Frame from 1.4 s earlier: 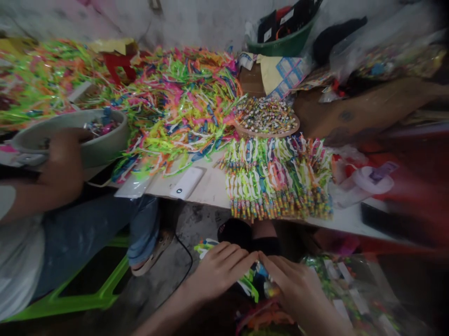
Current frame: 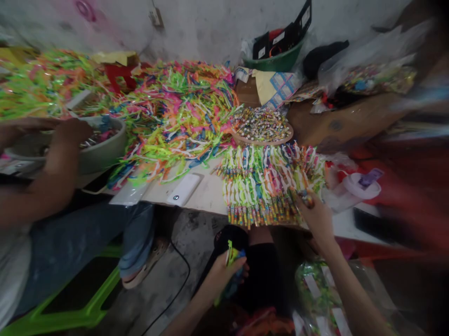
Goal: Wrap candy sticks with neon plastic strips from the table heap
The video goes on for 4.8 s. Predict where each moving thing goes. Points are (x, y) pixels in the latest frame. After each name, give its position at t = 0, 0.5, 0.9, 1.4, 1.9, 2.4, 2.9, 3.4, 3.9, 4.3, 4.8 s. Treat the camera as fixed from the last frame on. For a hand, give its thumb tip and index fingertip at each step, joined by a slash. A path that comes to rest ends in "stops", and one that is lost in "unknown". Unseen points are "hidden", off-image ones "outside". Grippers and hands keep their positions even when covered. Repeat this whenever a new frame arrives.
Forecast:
bunch of mostly green neon plastic strips: (233, 266) (233, 266) (231, 267) (230, 269) (228, 269) (222, 261) (230, 245) (239, 242) (233, 258) (234, 256) (233, 268)
small bunch of candy sticks: (306, 196) (274, 251) (274, 257) (270, 265) (265, 271) (291, 261) (300, 183) (273, 230) (265, 249) (264, 264) (262, 263)
left hand: (248, 256)/(244, 263) (245, 259)/(251, 246) (241, 256)/(249, 246) (241, 258)/(248, 252) (241, 259)/(247, 253) (232, 255)/(239, 251) (240, 235)/(235, 242) (248, 244)/(249, 235) (242, 252)/(254, 242) (245, 255)/(253, 244) (241, 258)/(243, 258)
right hand: (294, 197)/(298, 196) (264, 255)/(260, 246) (265, 259)/(258, 248) (279, 267)/(256, 249) (267, 271)/(249, 256) (282, 266)/(286, 268) (292, 186)/(297, 191) (266, 235)/(262, 229) (266, 251)/(260, 242) (263, 260)/(254, 249) (265, 266)/(251, 255)

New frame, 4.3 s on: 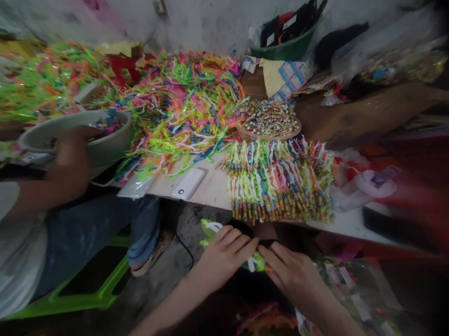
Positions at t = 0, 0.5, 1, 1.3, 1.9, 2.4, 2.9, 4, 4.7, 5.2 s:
bunch of mostly green neon plastic strips: (239, 252) (238, 264) (237, 271) (237, 271) (242, 275) (246, 256) (244, 249) (252, 246) (235, 237) (232, 229)
small bunch of candy sticks: (269, 261) (267, 261) (268, 268) (266, 271) (269, 272) (294, 204) (272, 219) (273, 233) (275, 250) (276, 248)
left hand: (250, 251)/(259, 241) (246, 254)/(248, 254) (244, 261)/(252, 254) (246, 261)/(250, 260) (252, 265)/(260, 261) (251, 261)/(257, 241) (250, 246)/(259, 230) (261, 246)/(260, 242) (254, 249)/(261, 239) (259, 243)/(265, 237)
right hand: (269, 258)/(259, 246) (270, 263)/(257, 251) (278, 273)/(261, 254) (273, 272)/(260, 257) (264, 276)/(263, 276) (290, 200)/(294, 203) (264, 220)/(266, 225) (269, 235)/(266, 225) (267, 252)/(267, 253) (272, 249)/(271, 252)

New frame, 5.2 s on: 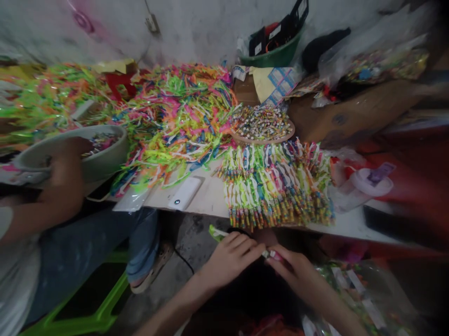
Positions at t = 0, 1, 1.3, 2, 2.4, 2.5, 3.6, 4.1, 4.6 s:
small bunch of candy sticks: (274, 256) (303, 274) (306, 283) (294, 308) (287, 306) (286, 306) hidden hidden hidden
bunch of orange, pink and yellow plastic strips: (270, 335) (270, 335) outside (265, 319) (260, 312) (260, 314) (265, 275) (262, 279) (258, 284)
left hand: (256, 252)/(263, 244) (258, 224)/(262, 219) outside/(282, 321) (268, 309)/(267, 300) (269, 297)/(263, 298) (268, 292)/(264, 296) unknown
right hand: (270, 257)/(270, 261) (297, 276)/(291, 273) (300, 283)/(295, 281) (285, 319)/(280, 296) (281, 318)/(276, 304) (282, 318)/(278, 306) (278, 279)/(282, 283) unknown

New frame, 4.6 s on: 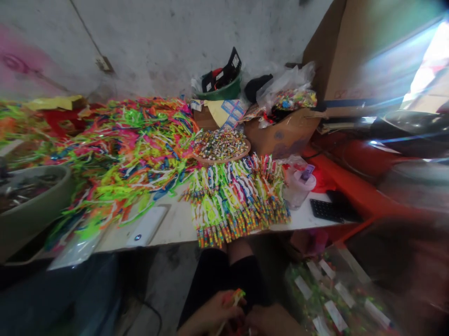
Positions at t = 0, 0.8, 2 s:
small bunch of candy sticks: hidden (238, 264) (235, 278)
bunch of orange, pink and yellow plastic strips: (233, 302) (208, 281) (204, 287)
left hand: (246, 315)/(245, 308) (224, 282)/(224, 268) (221, 293)/(221, 284)
right hand: outside/(239, 332) (237, 267)/(230, 262) (236, 286)/(226, 278)

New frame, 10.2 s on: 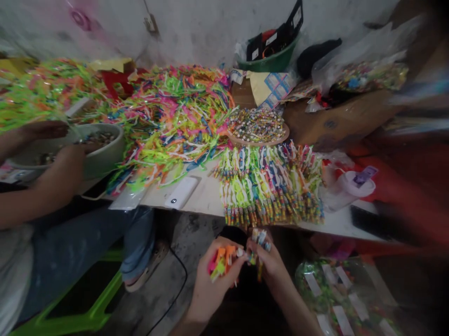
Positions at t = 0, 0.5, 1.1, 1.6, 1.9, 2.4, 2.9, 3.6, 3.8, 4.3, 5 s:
bunch of orange, pink and yellow plastic strips: (222, 261) (228, 297) (232, 294) (228, 288) (225, 291) (224, 292) (225, 297) (239, 298) (239, 300) (234, 302) (236, 274)
bunch of white-capped candy sticks: (260, 246) outside (255, 302) (269, 284) (273, 285) (272, 284) (271, 285) (265, 314) (264, 321) (261, 329) (309, 190)
left hand: (241, 256)/(236, 254) (243, 289)/(236, 290) (247, 292)/(239, 290) (245, 276)/(247, 278) (245, 280)/(246, 296) (243, 281)/(247, 301) (242, 284)/(247, 302) (241, 316)/(243, 310) (241, 319)/(242, 311) (240, 325)/(238, 316) (246, 269)/(244, 281)
right hand: (248, 246)/(250, 240) outside (244, 301)/(242, 298) (263, 282)/(256, 273) (268, 277)/(258, 272) (268, 276)/(257, 271) (266, 277)/(257, 273) (266, 331)/(259, 317) (269, 334)/(262, 326) outside (301, 189)/(303, 192)

